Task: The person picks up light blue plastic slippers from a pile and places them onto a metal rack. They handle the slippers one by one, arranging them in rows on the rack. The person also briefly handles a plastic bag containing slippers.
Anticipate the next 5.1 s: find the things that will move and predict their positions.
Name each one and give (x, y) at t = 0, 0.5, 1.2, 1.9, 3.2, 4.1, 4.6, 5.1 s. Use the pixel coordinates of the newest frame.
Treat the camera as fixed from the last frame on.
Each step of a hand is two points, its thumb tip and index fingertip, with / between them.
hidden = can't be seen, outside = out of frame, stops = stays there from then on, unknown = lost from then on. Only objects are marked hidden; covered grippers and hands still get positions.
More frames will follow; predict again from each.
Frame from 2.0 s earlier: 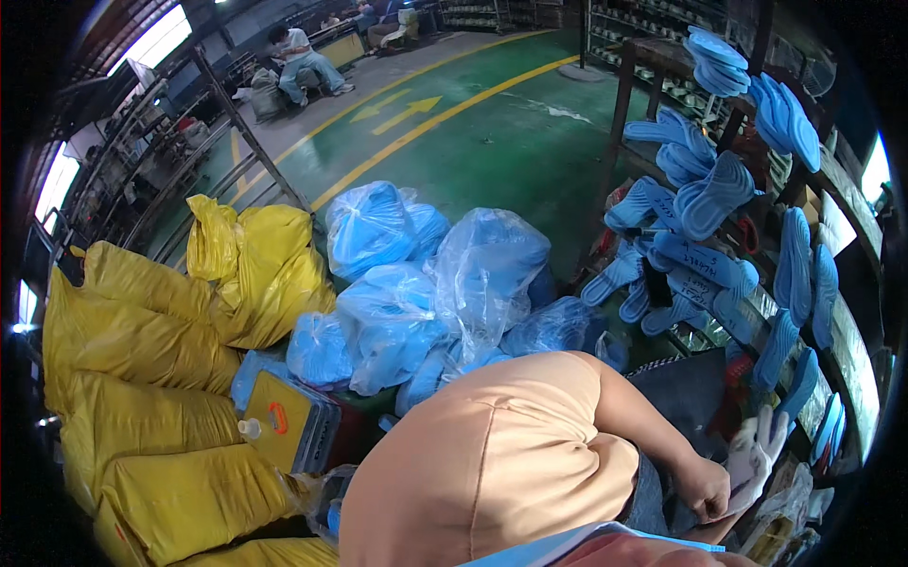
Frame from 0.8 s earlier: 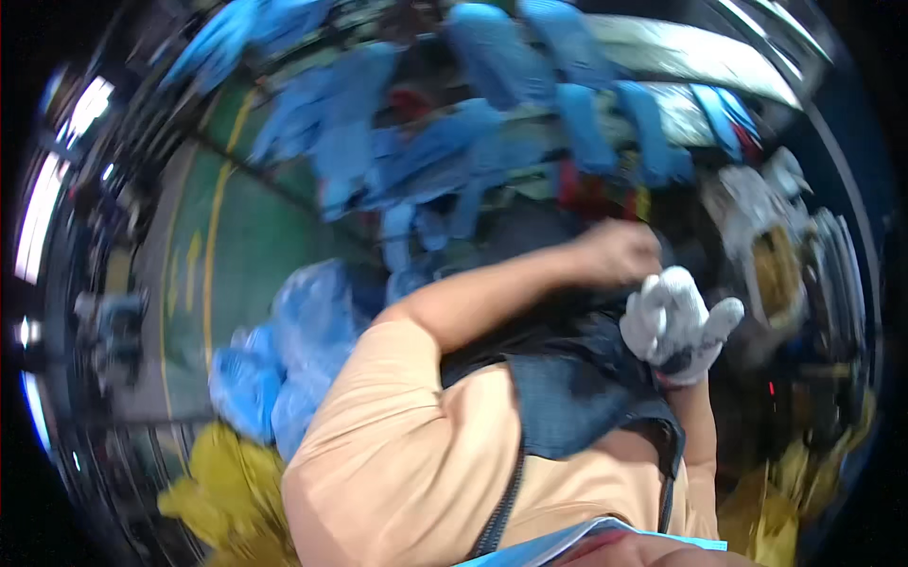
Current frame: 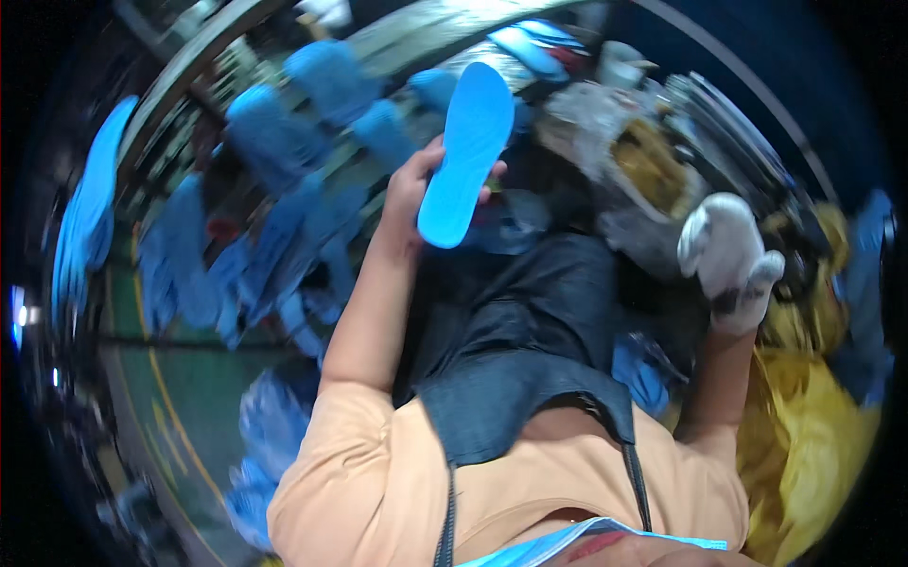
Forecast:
light blue insole: (467, 153) (708, 196) (739, 104) outside outside hidden hidden hidden
light blue insole: (433, 89) (433, 89) (433, 89) (433, 89) (433, 89) (433, 89) (466, 110) (693, 203)
left hand: (446, 149)/(475, 134) (678, 165)/(709, 193) (480, 115)/(451, 99) (493, 126)/(453, 102) (498, 126)/(459, 100) (464, 134)/(443, 104) (451, 119)/(441, 93) (657, 178)/(696, 187)
right hand: (788, 269)/(703, 197) (806, 129)/(792, 99) (754, 117)/(747, 111) outside outside outside outside (763, 69)/(756, 38)

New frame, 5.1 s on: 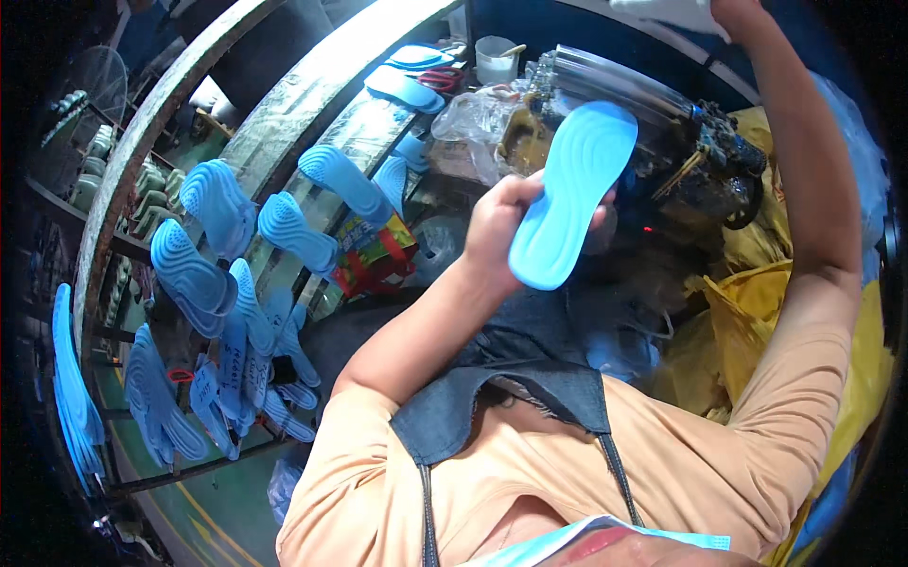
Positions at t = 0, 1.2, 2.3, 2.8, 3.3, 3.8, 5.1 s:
light blue insole: (573, 193) outside outside outside hidden hidden hidden
light blue insole: (298, 234) (298, 234) (298, 234) (296, 266) (507, 210) (602, 133) outside
left hand: (527, 181)/(580, 166) (310, 230)/(279, 230) (299, 243)/(297, 245) (299, 233)/(289, 229) (480, 191)/(534, 176) (504, 167)/(517, 175) (379, 184)/(336, 172)
right hand: (605, 1)/outside outside outside outside outside (624, 44)/(608, 47) outside

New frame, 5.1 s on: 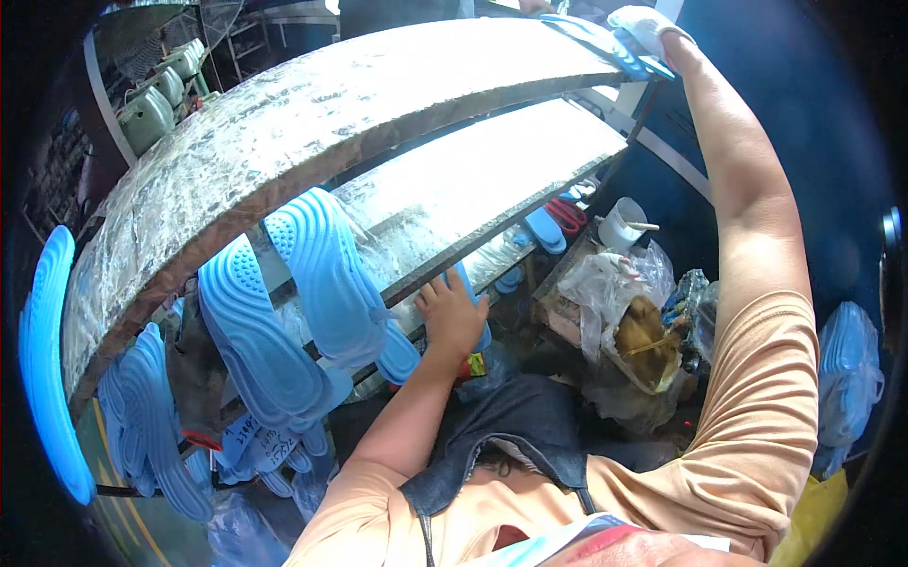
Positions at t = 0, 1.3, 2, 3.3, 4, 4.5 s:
light blue insole: (471, 298) (691, 369) (735, 259) (582, 44) hidden hidden
light blue insole: (396, 354) (396, 354) hidden (403, 343) (696, 393) (713, 329)
left hand: (483, 300)/(444, 266) (663, 354)/(678, 362) (397, 303)/(358, 286) (390, 306)/(373, 286) (676, 361)/(693, 366) (483, 289)/(447, 266)
right hand: (606, 17)/(612, 26) (743, 278)/(742, 253) (737, 248)/(733, 248) (574, 41)/(583, 23) (753, 285)/(749, 252) (734, 293)/(726, 288)

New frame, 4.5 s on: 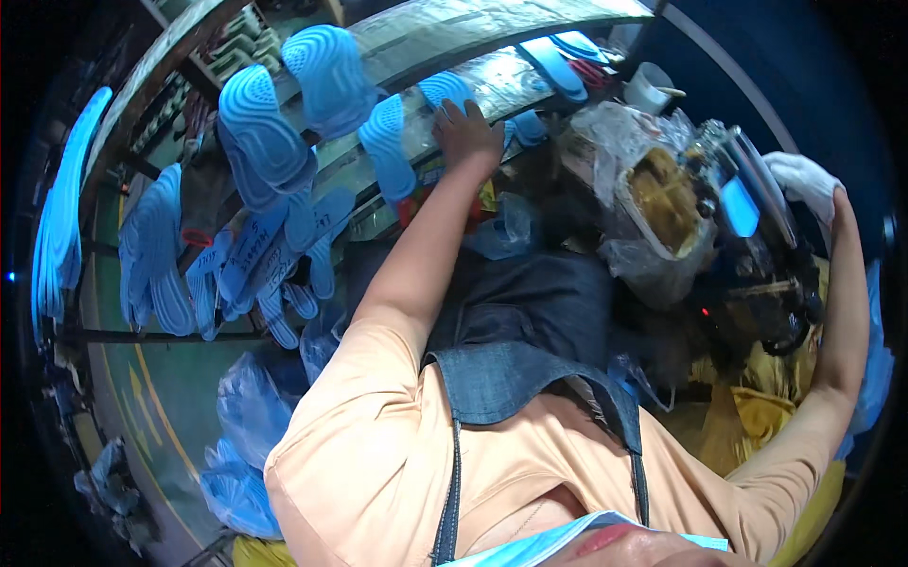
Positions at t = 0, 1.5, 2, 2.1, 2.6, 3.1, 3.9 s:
light blue insole: (742, 204) outside hidden hidden hidden hidden hidden
light blue insole: (451, 99) (456, 117) (711, 280) (732, 293) (726, 205) (763, 90) outside
left hand: (502, 125)/(467, 101) (476, 130)/(447, 106) (624, 217)/(676, 206) (685, 232)/(718, 248) (494, 152)/(470, 130) (413, 143)/(386, 124) (404, 145)/(398, 132)
right hand: (766, 172)/(759, 172) outside (769, 77)/(765, 46) (797, 132)/(794, 100) (753, 156)/(741, 153) (789, 78)/(779, 69) outside

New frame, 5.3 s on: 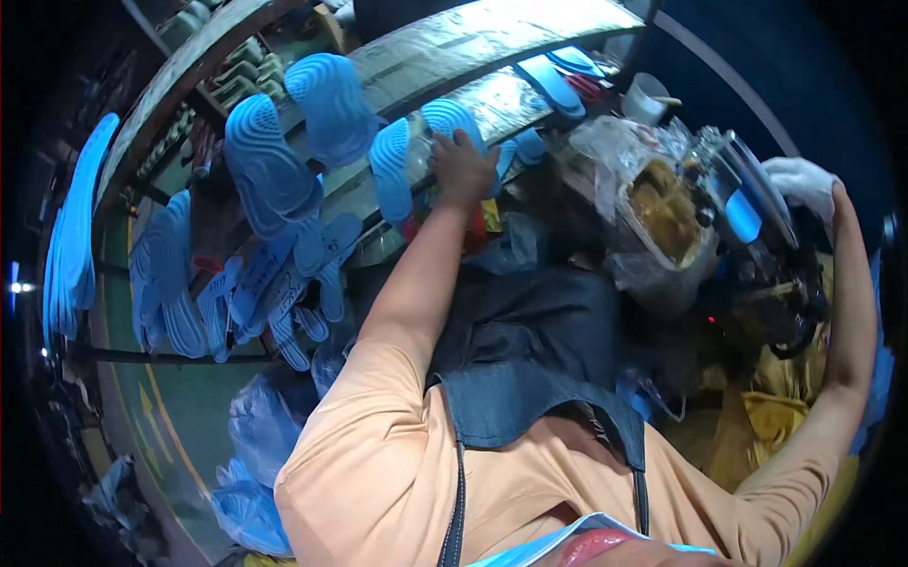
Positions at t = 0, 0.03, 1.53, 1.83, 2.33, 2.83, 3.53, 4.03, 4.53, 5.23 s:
light blue insole: (457, 128) (457, 128) (490, 163) (647, 266) (724, 207) (763, 134) outside (258, 6) hidden hidden
light blue insole: (392, 170) (392, 170) (392, 170) (392, 170) (392, 170) (380, 157) hidden hidden (669, 356) (716, 201)
left hand: (490, 153)/(451, 130) (489, 154)/(450, 132) (468, 157)/(498, 140) (650, 241)/(687, 248) (518, 184)/(497, 164) (396, 176)/(384, 168) (407, 168)/(396, 163) (410, 165)/(400, 160) (610, 227)/(656, 225) (499, 174)/(476, 150)
right hand: (771, 186)/(762, 179) (767, 184)/(759, 177) outside (780, 97)/(765, 73) (752, 159)/(735, 149) (782, 121)/(774, 116) outside outside (773, 94)/(758, 71) (747, 165)/(736, 159)

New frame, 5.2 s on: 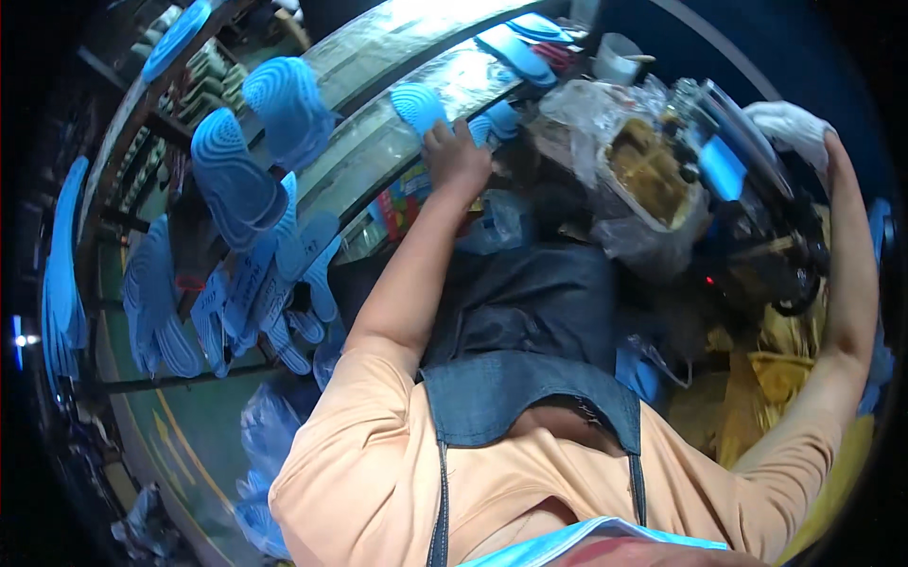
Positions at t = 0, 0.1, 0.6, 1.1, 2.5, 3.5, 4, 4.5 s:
light blue insole: (724, 167) (739, 171) outside outside hidden hidden hidden hidden
light blue insole: (423, 113) (423, 113) (423, 113) (423, 113) (715, 171) outside outside hidden
left hand: (494, 146)/(468, 124) (485, 134)/(453, 111) (472, 136)/(448, 107) (469, 135)/(449, 109) (613, 208)/(619, 216) (564, 203)/(569, 205) (563, 195)/(568, 197) (565, 218)/(567, 220)
right hand: (756, 132)/(744, 125) (766, 143)/(758, 137) unknown

